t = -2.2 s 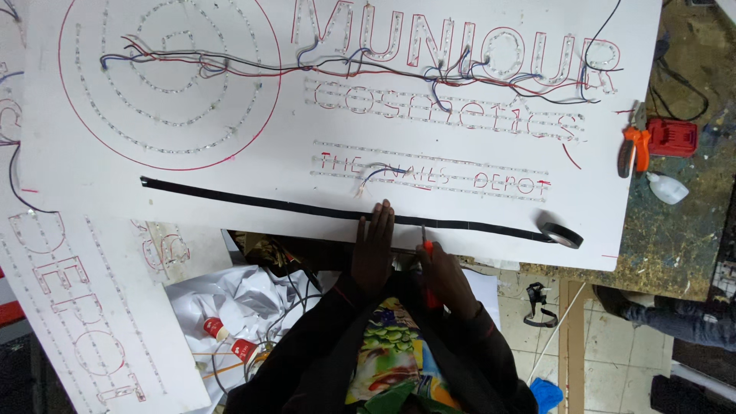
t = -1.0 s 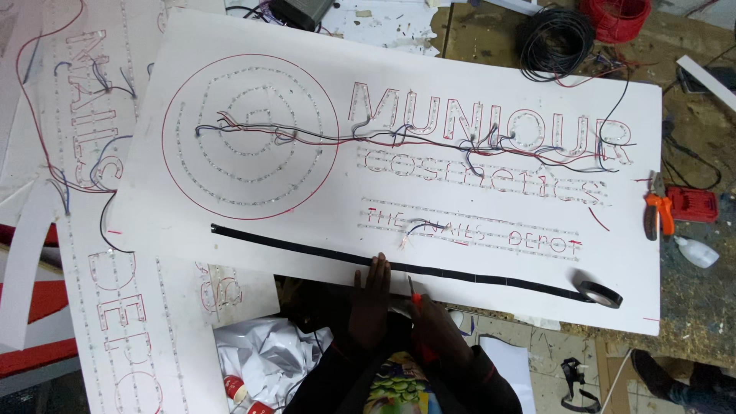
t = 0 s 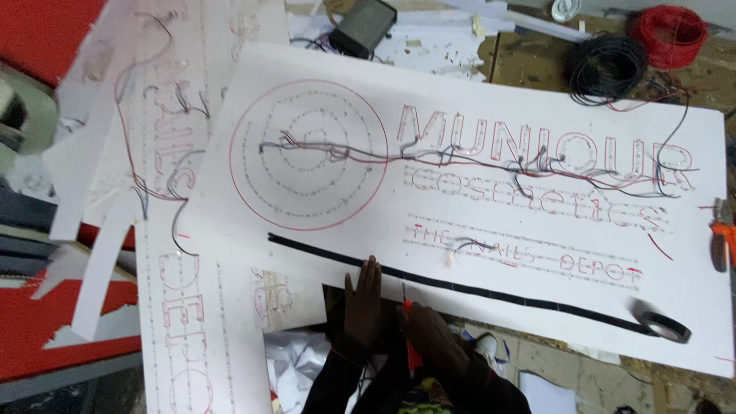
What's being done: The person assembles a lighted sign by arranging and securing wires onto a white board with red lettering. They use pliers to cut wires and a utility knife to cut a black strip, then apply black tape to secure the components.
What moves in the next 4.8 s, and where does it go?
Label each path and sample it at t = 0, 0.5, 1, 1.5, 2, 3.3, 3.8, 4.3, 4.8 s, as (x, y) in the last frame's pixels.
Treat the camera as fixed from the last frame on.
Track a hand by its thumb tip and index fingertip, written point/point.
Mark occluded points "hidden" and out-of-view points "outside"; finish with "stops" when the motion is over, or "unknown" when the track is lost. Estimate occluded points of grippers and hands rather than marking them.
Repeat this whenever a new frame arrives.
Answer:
orange utility knife: (409, 327) (370, 295) (366, 317) (333, 292) (335, 306) (420, 271) (443, 227) stops
roll of black tape: (665, 327) (665, 327) (665, 327) (665, 327) (665, 327) (665, 327) (665, 327) (652, 325) outside
left hand: (377, 290)/(380, 261) (340, 277)/(342, 251) (336, 289)/(337, 255) (318, 270)/(313, 245) (323, 267)/(323, 245) (295, 261)/(289, 242) (449, 316)/(453, 299) (594, 323)/(592, 303) (602, 328)/(602, 300)
right hand: (392, 304)/(406, 316) (355, 274)/(367, 281) (353, 298)/(367, 296) (315, 269)/(333, 274) (317, 303)/(332, 289) (406, 267)/(420, 263) (464, 259)/(467, 258) (653, 338)/(656, 324) outside

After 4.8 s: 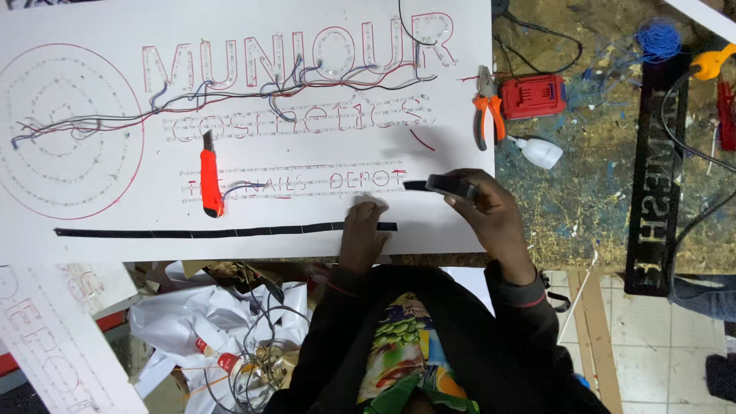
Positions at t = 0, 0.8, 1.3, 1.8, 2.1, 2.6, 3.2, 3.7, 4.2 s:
roll of black tape: (451, 186) (478, 190) stops
left hand: (390, 234)/(386, 208) (395, 220)/(397, 221) (405, 221)/(403, 222) (401, 219)/(401, 225) (398, 220)/(402, 225) (397, 224)/(405, 223) (392, 223)/(406, 223) (397, 225)/(411, 221) (397, 224)/(411, 216)
right hand: (448, 199)/(450, 188) (467, 203)/(463, 200) (429, 207)/(428, 206) (426, 204)/(424, 203) stops

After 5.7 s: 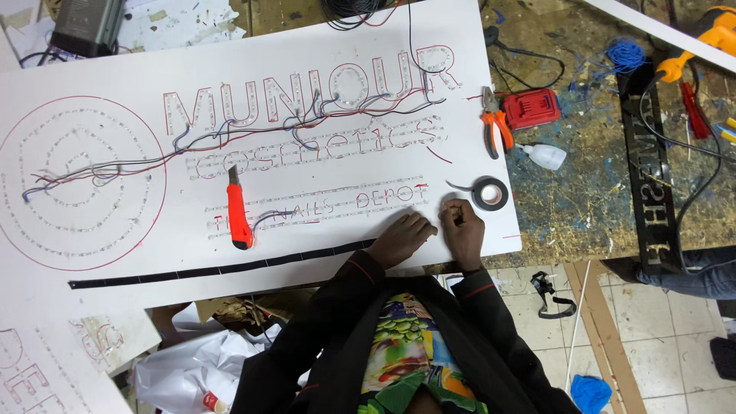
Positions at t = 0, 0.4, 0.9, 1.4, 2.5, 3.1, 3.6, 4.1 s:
short piece of black tape: hidden (369, 227) (375, 216) (404, 188) (428, 110) (419, 102) (422, 111) (439, 86)
left hand: (428, 236)/(433, 232) (376, 228)/(367, 232) (377, 214)/(367, 213) (401, 185)/(398, 182) (425, 110)/(425, 103) (402, 103)/(401, 100) (424, 114)/(423, 103) (423, 103)/(417, 93)
right hand: (448, 207)/(447, 206) (446, 208)/(446, 205) (390, 221)/(382, 225) (413, 186)/(402, 192) (450, 97)/(422, 119) (423, 133)/(419, 131) (429, 111)/(421, 120) (438, 92)/(437, 99)

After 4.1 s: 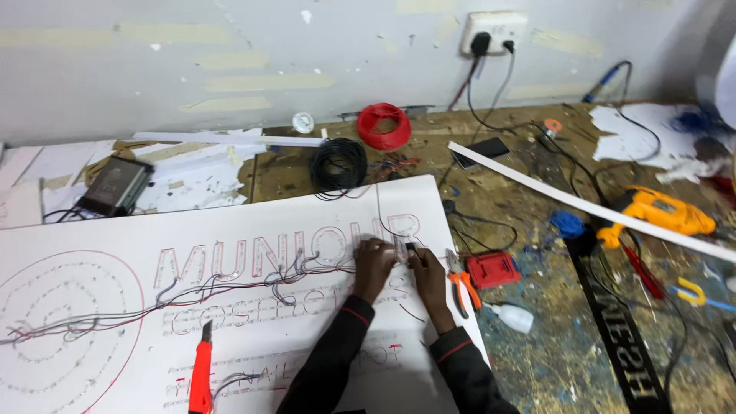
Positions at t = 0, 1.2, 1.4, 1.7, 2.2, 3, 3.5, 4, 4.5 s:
left hand: (398, 259)/(393, 250) (396, 247)/(394, 246) (395, 246)/(394, 247) (396, 246)/(392, 247) (393, 243)/(397, 240) (394, 244)/(400, 240) stops
right hand: (409, 252)/(410, 257) (405, 245)/(407, 245) (401, 245)/(403, 243) (400, 245)/(401, 242) (397, 250)/(400, 251) (412, 254)/(399, 249) (397, 240)/(401, 238) (405, 234)/(409, 235) (415, 241)/(414, 228)

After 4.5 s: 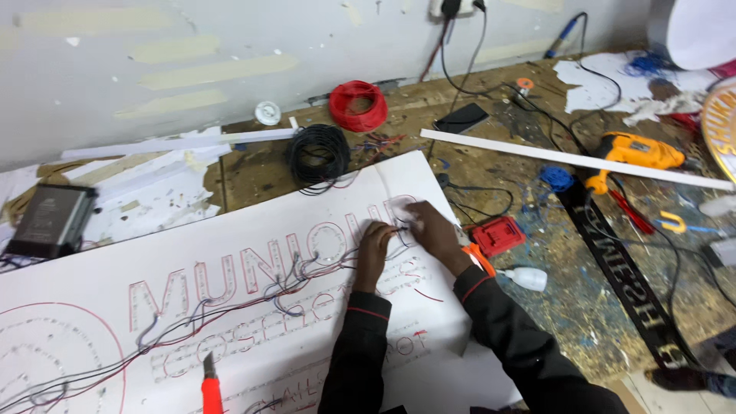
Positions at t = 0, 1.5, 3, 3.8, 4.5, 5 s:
right hand: (410, 224)/(407, 210) (399, 231)/(392, 230) (400, 242)/(398, 236) (396, 221)/(402, 220) (414, 222)/(408, 212) (406, 233)/(399, 226)

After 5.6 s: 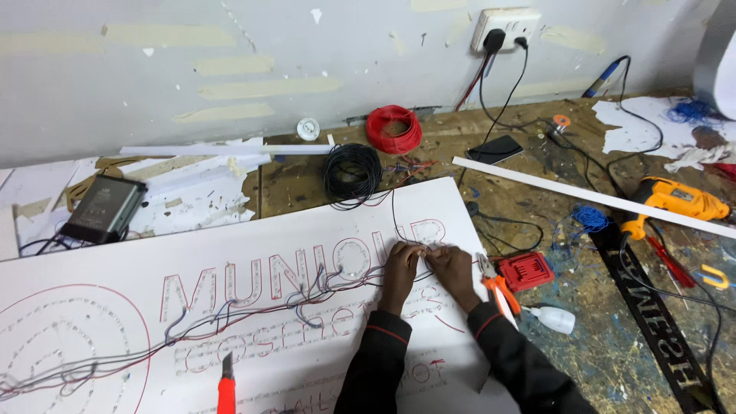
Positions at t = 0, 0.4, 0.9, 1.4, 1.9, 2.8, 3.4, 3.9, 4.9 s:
orange-handled pliers: (496, 286) (496, 286) (496, 286) (496, 286) (496, 286) (496, 286) (494, 286) (492, 285) (445, 259)
right hand: (422, 253)/(430, 260) (433, 241)/(434, 248) (424, 254)/(425, 248) (445, 246)/(450, 249) (426, 249)/(431, 253) (435, 246)/(437, 242) (469, 284)/(481, 282) (482, 306)/(499, 297) (439, 266)/(445, 265)

